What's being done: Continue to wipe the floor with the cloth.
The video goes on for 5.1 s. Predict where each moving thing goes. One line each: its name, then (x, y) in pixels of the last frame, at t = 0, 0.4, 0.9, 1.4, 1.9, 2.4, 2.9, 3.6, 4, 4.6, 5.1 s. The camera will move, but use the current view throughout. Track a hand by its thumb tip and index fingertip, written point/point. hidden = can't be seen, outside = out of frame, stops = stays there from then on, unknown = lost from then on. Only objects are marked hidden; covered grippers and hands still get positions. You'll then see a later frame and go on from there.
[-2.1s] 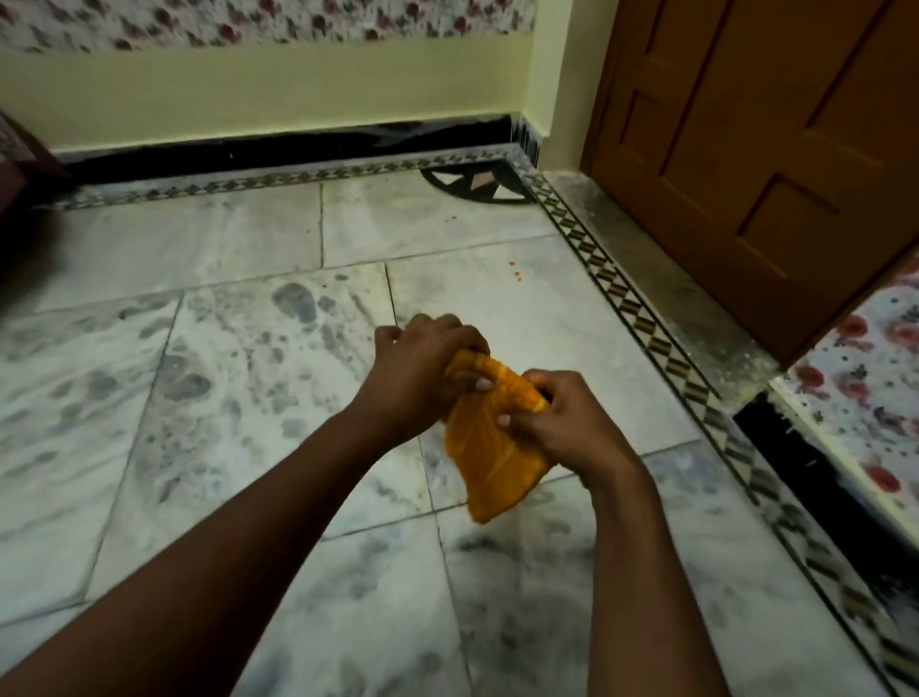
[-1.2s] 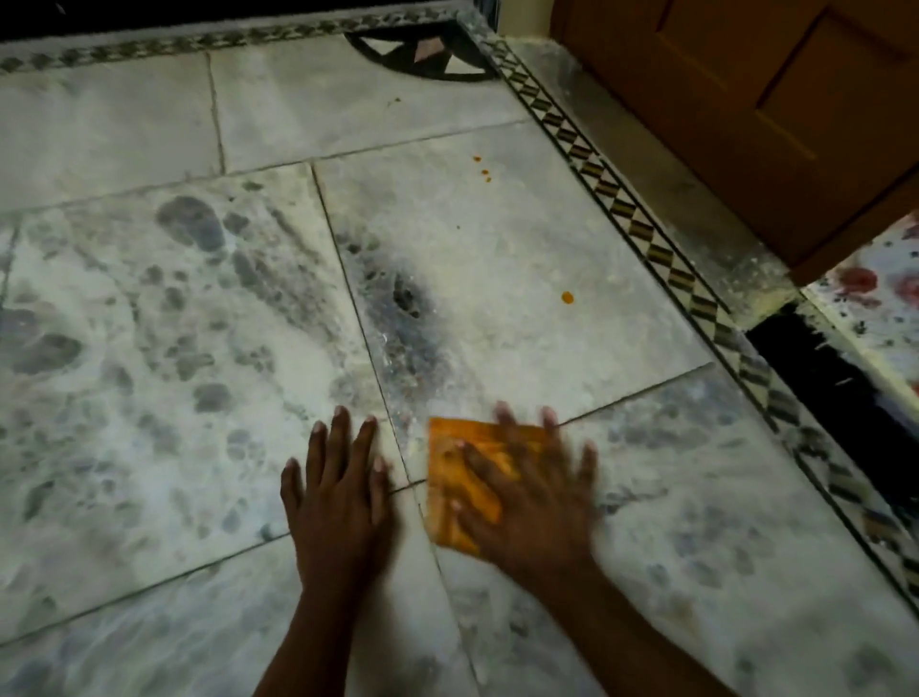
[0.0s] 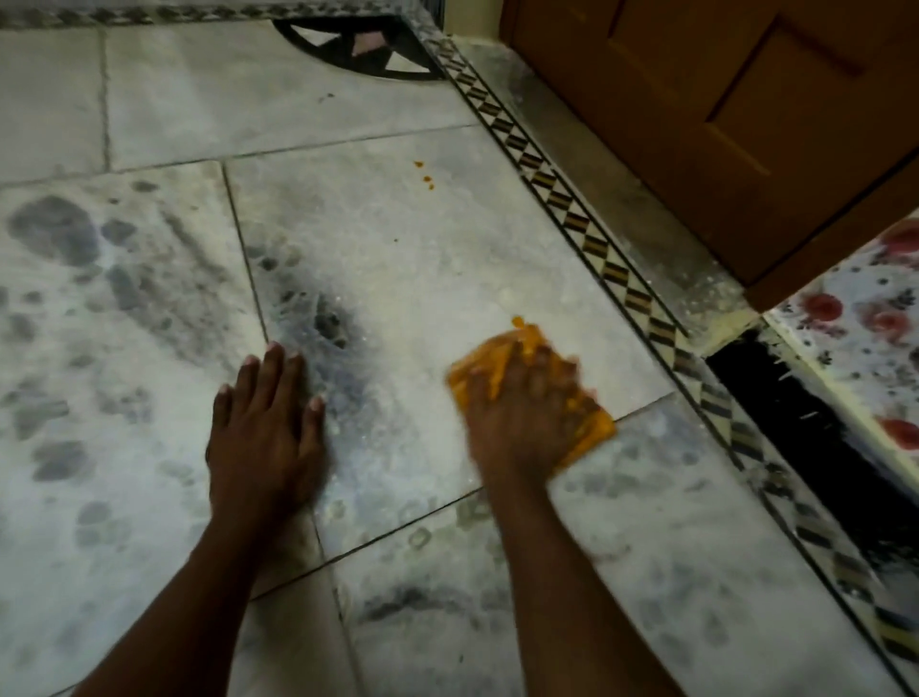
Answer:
orange patterned cloth: (528, 398) (573, 373) (526, 315) (485, 290) (470, 288) (439, 297) (386, 259) (390, 274) (364, 268) (398, 226) (391, 205)
left hand: (315, 402)/(292, 358) (311, 402)/(291, 356) (310, 404)/(290, 358) (309, 406)/(287, 358) (309, 403)/(287, 354) (294, 411)/(286, 364) (266, 302)/(248, 264) (266, 311)/(243, 271) (268, 293)/(246, 268) (234, 194)/(210, 179) (231, 197)/(206, 180)
right hand: (487, 376)/(525, 355) (531, 343)/(576, 326) (465, 284)/(520, 273) (429, 277)/(474, 259) (418, 277)/(457, 255) (396, 287)/(424, 264) (357, 257)/(378, 235) (368, 284)/(369, 256) (331, 273)/(348, 244) (366, 238)/(390, 205) (355, 224)/(379, 191)

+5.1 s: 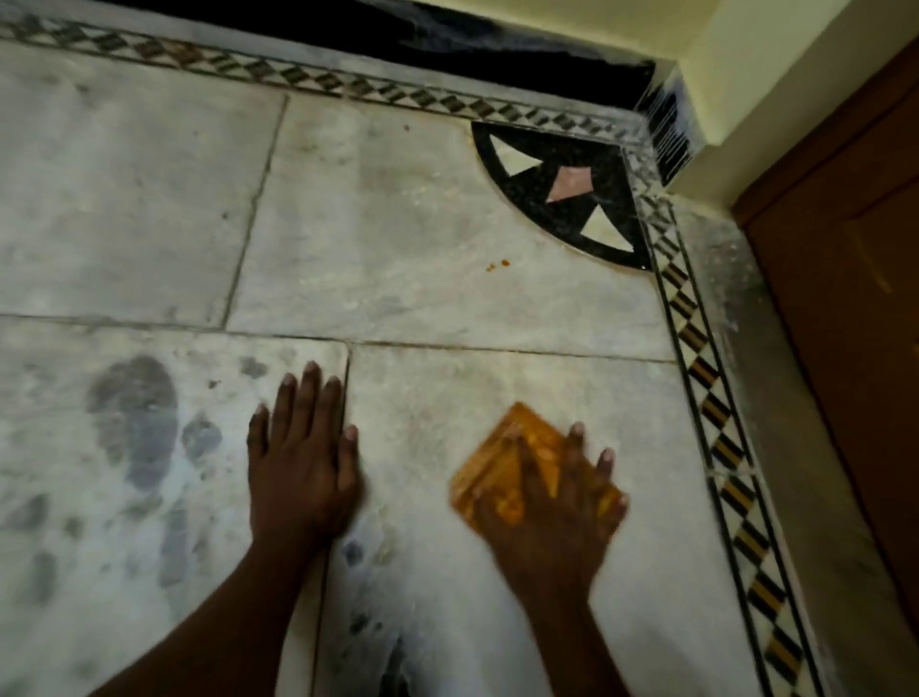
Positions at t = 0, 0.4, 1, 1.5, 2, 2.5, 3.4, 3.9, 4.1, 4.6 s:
orange patterned cloth: (534, 486) (463, 436) (515, 410) (533, 366) (527, 304) (528, 268) (510, 259) (514, 252) (462, 228) (451, 255)
left hand: (346, 429)/(327, 379) (348, 423)/(331, 375) (343, 433)/(334, 391) (365, 330)/(351, 290) (355, 324)/(349, 282) (354, 320)/(348, 277) (360, 329)/(349, 285) stops
right hand: (481, 500)/(525, 444) (418, 449)/(447, 395) (469, 421)/(500, 378) (482, 329)/(530, 312) (480, 278)/(524, 260) (483, 237)/(525, 226) (474, 243)/(510, 233) (484, 226)/(513, 221) (426, 217)/(447, 202) (403, 247)/(438, 225)

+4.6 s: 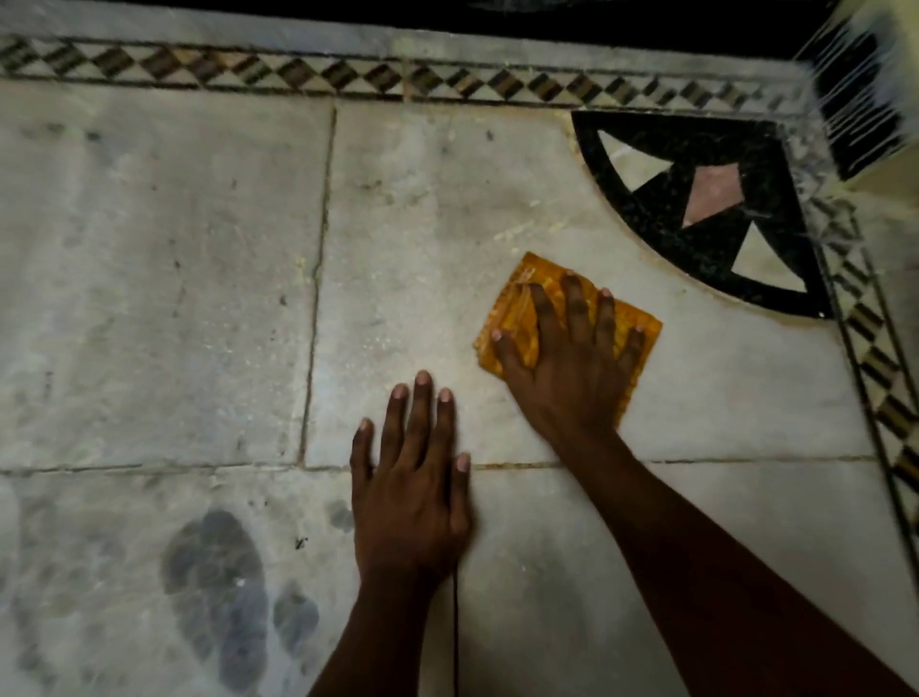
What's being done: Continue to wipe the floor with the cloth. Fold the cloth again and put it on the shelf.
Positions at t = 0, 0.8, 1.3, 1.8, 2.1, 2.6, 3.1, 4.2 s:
orange patterned cloth: (567, 338) (575, 259) (547, 202) (466, 195) (519, 147) (523, 163) (727, 265) hidden
left hand: (459, 455)/(441, 388) (447, 303)/(419, 254) (438, 310)/(411, 265) (440, 308)/(410, 262) (440, 312)/(409, 263) (441, 307)/(409, 257) (485, 360)/(451, 322) unknown
right hand: (506, 334)/(545, 290) (522, 269)/(543, 229) (500, 205)/(519, 169) (429, 231)/(428, 187) (467, 148)/(498, 119) (493, 180)/(505, 157) (694, 200)/(661, 213) unknown

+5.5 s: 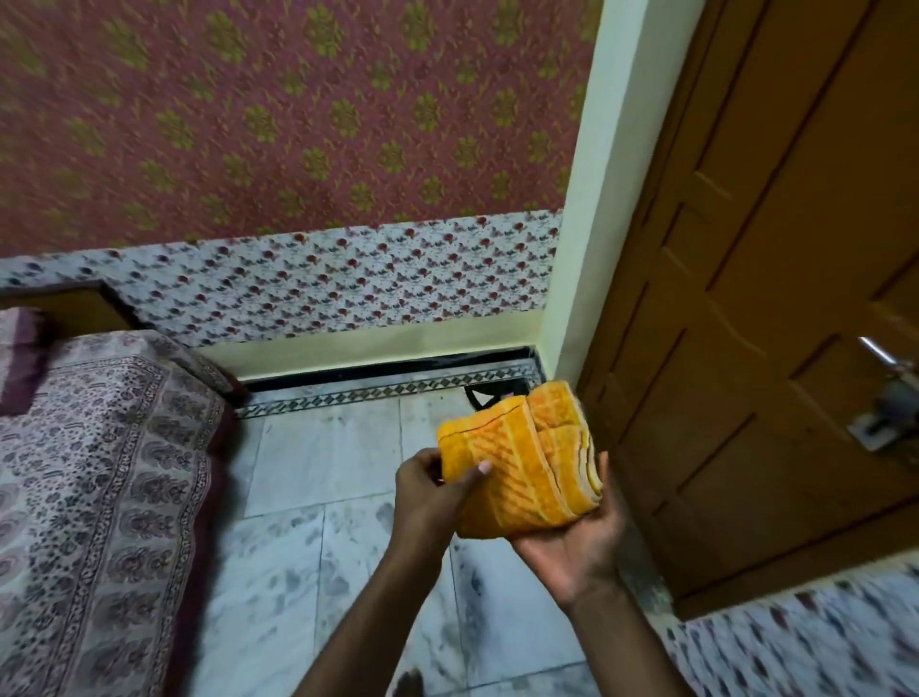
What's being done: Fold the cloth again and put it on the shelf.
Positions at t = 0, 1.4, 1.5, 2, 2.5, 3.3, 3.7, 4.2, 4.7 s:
orange patterned cloth: (518, 463) (554, 455) (553, 449) (529, 506) (523, 538) (538, 520) (517, 555) outside outside
left hand: (489, 460)/(469, 454) (505, 429)/(495, 442) (506, 422)/(487, 437) (509, 430)/(476, 450) (517, 472)/(483, 488) (505, 511)/(502, 460) (484, 548)/(476, 532) outside/(390, 612) outside
right hand: (581, 450)/(522, 431) (571, 464)/(542, 415) (592, 436)/(563, 389) (582, 452)/(585, 427) (569, 515)/(562, 481) (570, 547)/(571, 478) (560, 529)/(562, 514) (526, 624)/(538, 599) outside

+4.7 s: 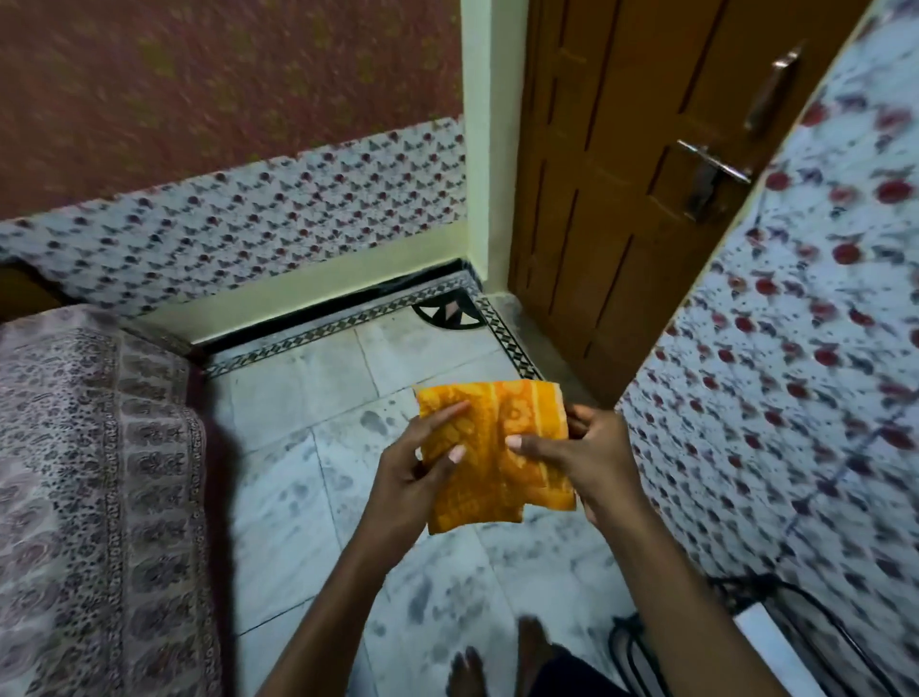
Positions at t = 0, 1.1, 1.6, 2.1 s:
orange patterned cloth: (492, 451) outside (770, 690) (741, 678)
left hand: (463, 446)/(465, 405) outside outside/(754, 680) outside/(706, 663)
right hand: (507, 446)/(537, 410) outside (794, 681)/(789, 656) (769, 676)/(770, 653)

